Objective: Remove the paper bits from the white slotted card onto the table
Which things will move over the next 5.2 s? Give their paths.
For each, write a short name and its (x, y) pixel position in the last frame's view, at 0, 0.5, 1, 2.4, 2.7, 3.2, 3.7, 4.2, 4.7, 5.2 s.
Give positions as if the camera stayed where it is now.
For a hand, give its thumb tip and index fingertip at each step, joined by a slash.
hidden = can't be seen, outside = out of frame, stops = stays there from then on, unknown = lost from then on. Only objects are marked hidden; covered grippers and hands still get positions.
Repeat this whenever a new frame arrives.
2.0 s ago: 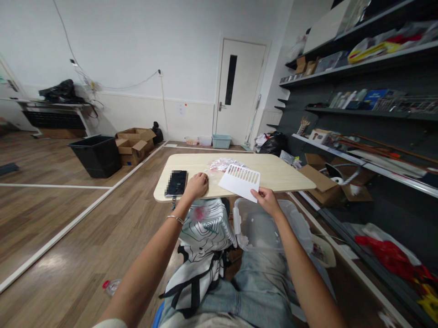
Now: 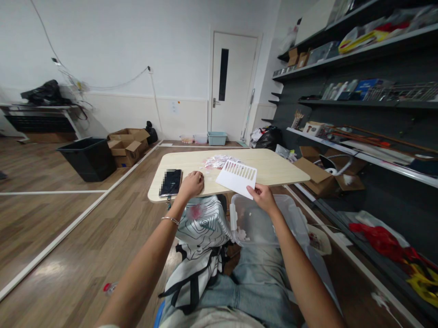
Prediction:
right hand: (245, 187)/(246, 191) (246, 187)/(246, 191) (245, 187)/(247, 193) (247, 187)/(251, 195) (247, 187)/(252, 196) (245, 188)/(249, 196) (245, 187)/(249, 195) (245, 187)/(252, 197) (236, 187)/(241, 196) (247, 181)/(249, 187)

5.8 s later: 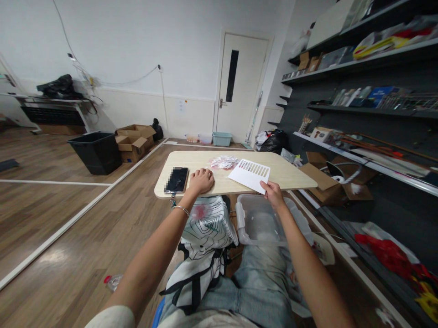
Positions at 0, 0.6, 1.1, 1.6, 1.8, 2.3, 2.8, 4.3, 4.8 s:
white slotted card: (250, 175) (251, 179) (245, 178) (252, 180) (245, 180) (240, 176) (246, 179) (232, 179) (233, 178)
clear plastic bin: (273, 220) (275, 221) (273, 221) (277, 221) (273, 222) (268, 222) (274, 222) (262, 226) (263, 223)
right hand: (259, 181)/(260, 188) (261, 184)/(263, 192) (257, 184)/(260, 193) (263, 186)/(266, 194) (256, 187)/(261, 195) (253, 184)/(257, 194) (258, 185)/(262, 195) (236, 190)/(243, 202) (240, 188)/(246, 198)

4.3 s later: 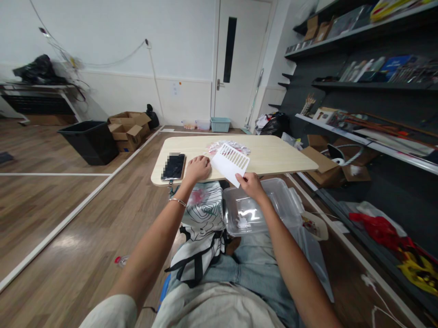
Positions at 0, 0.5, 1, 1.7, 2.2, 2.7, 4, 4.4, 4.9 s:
white slotted card: (230, 163) (232, 162) (233, 163) (237, 164) (232, 166) (230, 168) (230, 169) (231, 171) (242, 162)
right hand: (234, 174)/(242, 186) (239, 172)/(245, 182) (243, 170)/(248, 181) (247, 170)/(252, 181) (244, 173)/(252, 183) (243, 174)/(251, 184) (243, 175)/(251, 185) (243, 174)/(249, 184) (254, 167)/(256, 176)

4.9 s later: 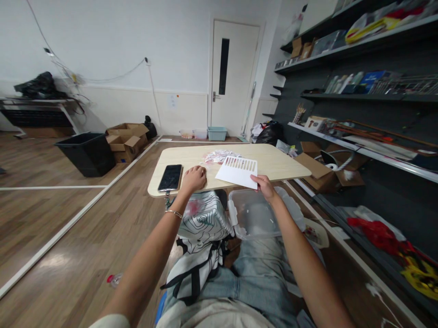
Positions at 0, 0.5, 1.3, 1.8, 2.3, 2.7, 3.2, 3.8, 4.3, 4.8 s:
white slotted card: (237, 171) (233, 172) (234, 173) (235, 174) (231, 173) (233, 173) (235, 173) (235, 173) (230, 175) (228, 173)
right hand: (248, 175)/(251, 184) (245, 177)/(250, 188) (245, 178)/(251, 189) (246, 179)/(253, 189) (240, 182)/(248, 193) (243, 181)/(250, 191) (245, 181)/(252, 190) (244, 182)/(250, 191) (234, 188)/(242, 200) (233, 183)/(241, 193)

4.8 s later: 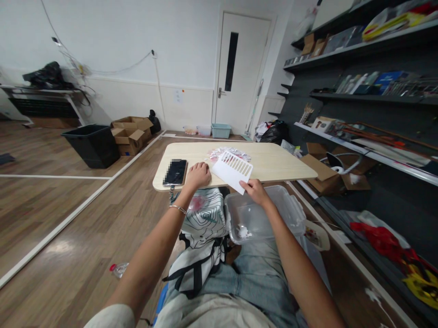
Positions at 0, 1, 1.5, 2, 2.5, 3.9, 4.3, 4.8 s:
white slotted card: (233, 170) (238, 172) (237, 174) (240, 173) (244, 172) (241, 173) (239, 174) (244, 171)
right hand: (238, 181)/(245, 192) (248, 180)/(254, 190) (248, 181)/(255, 192) (253, 180)/(258, 190) (254, 180)/(260, 191) (250, 181)/(255, 191) (245, 185)/(254, 197) (253, 179)/(257, 190)

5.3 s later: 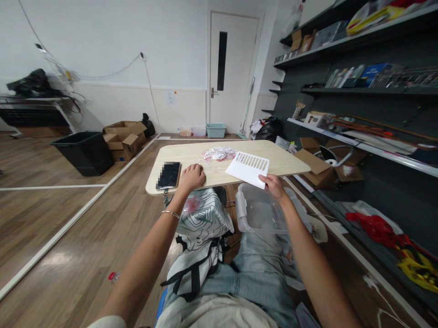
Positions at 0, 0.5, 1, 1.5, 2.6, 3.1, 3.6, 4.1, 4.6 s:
white slotted card: (248, 169) (238, 171) (232, 174) (227, 176) stops
clear plastic bin: (272, 210) (268, 211) (263, 210) stops
right hand: (257, 174)/(262, 184) (249, 178)/(256, 188) (244, 180)/(252, 189) (240, 182)/(247, 191) (240, 178)/(248, 188) stops

